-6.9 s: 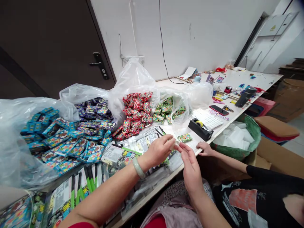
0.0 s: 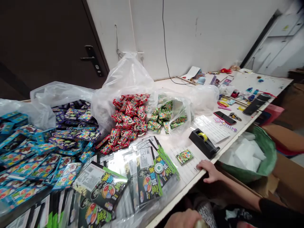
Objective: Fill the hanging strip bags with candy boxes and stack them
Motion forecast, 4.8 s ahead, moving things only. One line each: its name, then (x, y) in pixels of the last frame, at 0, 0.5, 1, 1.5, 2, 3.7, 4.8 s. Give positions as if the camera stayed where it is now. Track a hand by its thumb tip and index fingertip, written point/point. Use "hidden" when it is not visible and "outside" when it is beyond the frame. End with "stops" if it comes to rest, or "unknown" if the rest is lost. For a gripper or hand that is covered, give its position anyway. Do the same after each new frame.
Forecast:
small glass balm jar: hidden outside (158, 198) (157, 212) (161, 208) (138, 206) (141, 224)
right hand: (204, 182)/(198, 171) (200, 213)/(196, 208) (199, 207)/(189, 192) outside outside/(179, 203) outside/(205, 210) (202, 180)/(198, 173)

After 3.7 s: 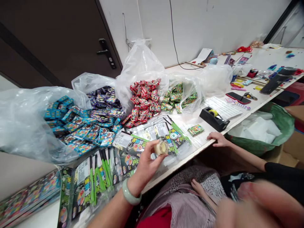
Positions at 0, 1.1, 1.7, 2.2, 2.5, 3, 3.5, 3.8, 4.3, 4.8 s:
small glass balm jar: (161, 149) (164, 156) (169, 158) (162, 153) (153, 146) (156, 145) (153, 146) (155, 150) (157, 147) (161, 146)
round white jar lid: (174, 136) (174, 136) (174, 136) (174, 136) (174, 136) (173, 136) (159, 144) (160, 149) (163, 144) (166, 145)
left hand: (165, 155)/(159, 143) (168, 163)/(167, 152) (170, 162)/(168, 151) (164, 158)/(161, 147) (159, 151)/(152, 142) (160, 149)/(156, 140) (160, 153)/(156, 142) (160, 157)/(161, 145) (164, 153)/(160, 144) (166, 153)/(163, 143)
right hand: (221, 152)/(211, 146) (210, 144)/(207, 142) (212, 147)/(208, 145) (206, 149)/(197, 134) (175, 139)/(175, 136) (171, 138)/(173, 134) (160, 149)/(157, 138) (162, 155)/(157, 143) (164, 150)/(162, 137) (166, 149)/(164, 139)

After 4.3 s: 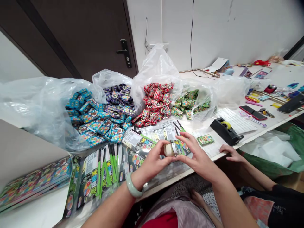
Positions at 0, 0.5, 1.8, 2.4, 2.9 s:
small glass balm jar: (169, 150) (173, 150) (177, 149) outside outside
round white jar lid: (175, 149) (181, 147) (196, 142) outside outside
left hand: (175, 158)/(171, 147) (177, 158)/(175, 148) (180, 154)/(182, 147) outside outside
right hand: (177, 155)/(175, 141) (179, 155)/(177, 144) (183, 152)/(180, 141) (133, 156)/(120, 164) (136, 159)/(118, 166)

